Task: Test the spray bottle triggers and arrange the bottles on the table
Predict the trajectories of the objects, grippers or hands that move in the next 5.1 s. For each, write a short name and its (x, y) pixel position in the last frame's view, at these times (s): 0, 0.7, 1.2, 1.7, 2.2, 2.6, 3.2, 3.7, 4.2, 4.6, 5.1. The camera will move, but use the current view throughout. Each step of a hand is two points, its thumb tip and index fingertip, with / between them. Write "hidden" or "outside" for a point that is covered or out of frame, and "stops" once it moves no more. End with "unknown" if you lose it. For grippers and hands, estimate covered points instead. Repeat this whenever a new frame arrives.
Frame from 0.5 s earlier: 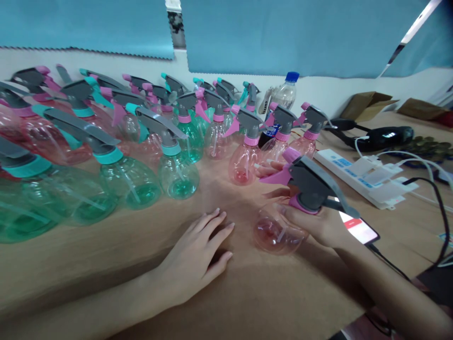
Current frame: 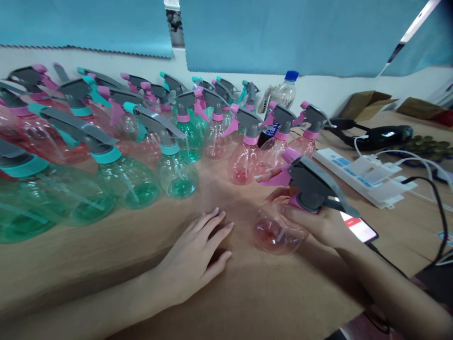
pink spray bottle with grey head: (290, 210) (294, 212) (292, 211) (291, 210) (288, 210) (285, 212) (276, 207) (217, 166) (214, 159) (216, 157) (214, 155)
left hand: (228, 253)/(233, 228) (228, 252)/(233, 228) (228, 252)/(233, 228) (228, 252)/(233, 228) (229, 252)/(233, 227) (228, 253)/(232, 228) (228, 253)/(231, 229) (220, 253)/(225, 234) stops
right hand: (275, 205)/(273, 203) (278, 208)/(285, 220) (277, 208)/(279, 218) (273, 207)/(267, 202) (263, 206)/(262, 201) (269, 225)/(277, 169) (269, 230)/(278, 200) (211, 184)/(221, 161) (209, 175)/(216, 149) (211, 171)/(218, 147) (221, 173)/(226, 143)

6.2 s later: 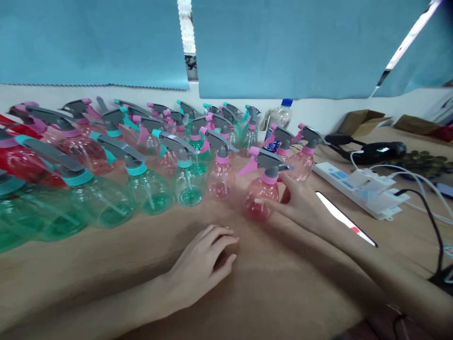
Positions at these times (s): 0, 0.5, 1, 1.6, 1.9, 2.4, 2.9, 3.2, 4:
pink spray bottle with grey head: (265, 187) (285, 236) (297, 236) (288, 220) (285, 213) (285, 213) (287, 213) stops
left hand: (231, 254)/(240, 244) (281, 284)/(272, 221) (277, 277)/(286, 216) (220, 233)/(224, 215) (226, 229)/(231, 209) (223, 227)/(229, 211) (222, 227)/(226, 213) stops
right hand: (260, 201)/(270, 185) (281, 264)/(274, 229) (274, 228)/(268, 219) unknown

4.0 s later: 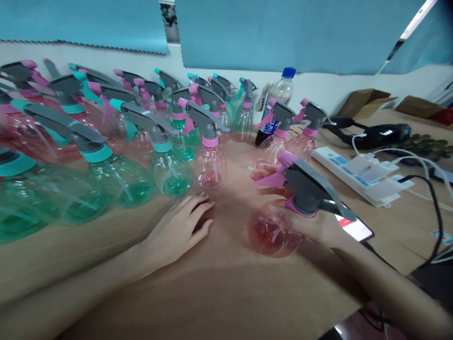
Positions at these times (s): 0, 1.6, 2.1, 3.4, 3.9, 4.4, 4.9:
pink spray bottle with grey head: (287, 212) hidden (291, 215) (258, 213) (232, 212) (227, 208) (235, 206)

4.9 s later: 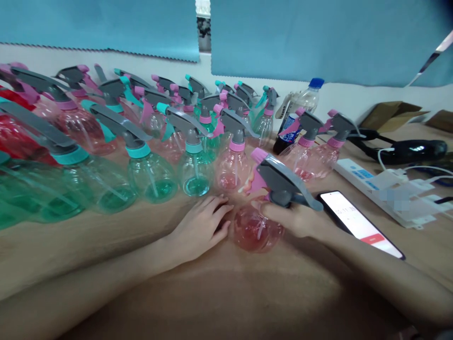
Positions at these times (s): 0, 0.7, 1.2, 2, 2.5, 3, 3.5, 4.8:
left hand: (229, 221)/(235, 211) (222, 226)/(228, 212) stops
right hand: (256, 203)/(259, 211) (251, 203)/(236, 188) (245, 203)/(246, 207) (252, 202)/(252, 213) (258, 205)/(255, 199) (257, 203)/(263, 199) unknown

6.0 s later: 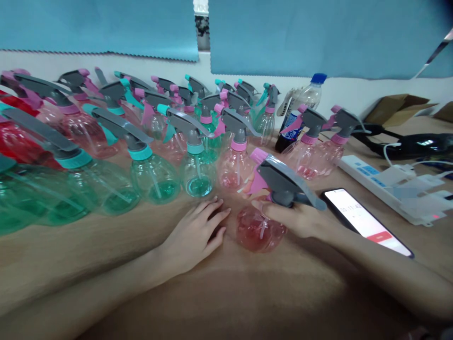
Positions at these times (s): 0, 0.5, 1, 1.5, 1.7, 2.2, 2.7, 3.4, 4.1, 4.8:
pink spray bottle with grey head: (269, 208) (267, 208) (267, 208) (266, 213) (265, 212) (282, 171) (270, 155) (269, 149) stops
pink spray bottle with grey head: (303, 148) (303, 148) (303, 148) (303, 148) (303, 148) (303, 148) (303, 148) (303, 148) (305, 144) (339, 191)
left hand: (223, 227)/(231, 213) (223, 227)/(231, 213) (223, 227)/(230, 214) (224, 228)/(230, 214) (225, 227)/(229, 213) (223, 227)/(229, 212) (222, 225)/(228, 210) (222, 226)/(229, 213) (223, 225)/(231, 214) (280, 230)/(279, 193)
right hand: (257, 203)/(257, 199) (251, 204)/(251, 213) (247, 201)/(238, 200) (245, 222)/(246, 186) (253, 234)/(261, 178) (274, 184)/(285, 167) (266, 159)/(275, 150) (284, 157)/(290, 144) (300, 147)/(303, 141) (322, 206)/(332, 190)

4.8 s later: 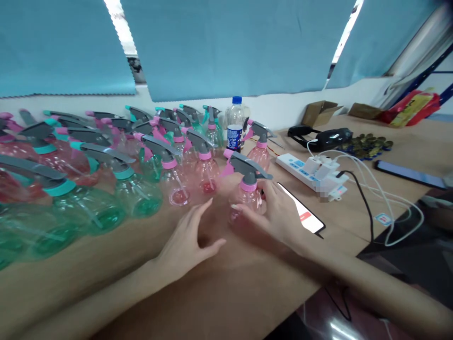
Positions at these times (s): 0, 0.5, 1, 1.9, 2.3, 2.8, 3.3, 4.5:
pink spray bottle with grey head: (247, 194) (221, 229) (207, 247) (224, 218) (221, 215) stops
left hand: (217, 237)/(211, 204) (224, 267)/(218, 213) (198, 301)/(192, 231) (185, 289)/(192, 249) (184, 290)/(192, 250) (184, 287)/(192, 251) (185, 287)/(193, 255) (184, 287)/(194, 254)
right hand: (236, 209)/(251, 192) (210, 256)/(215, 203) unknown

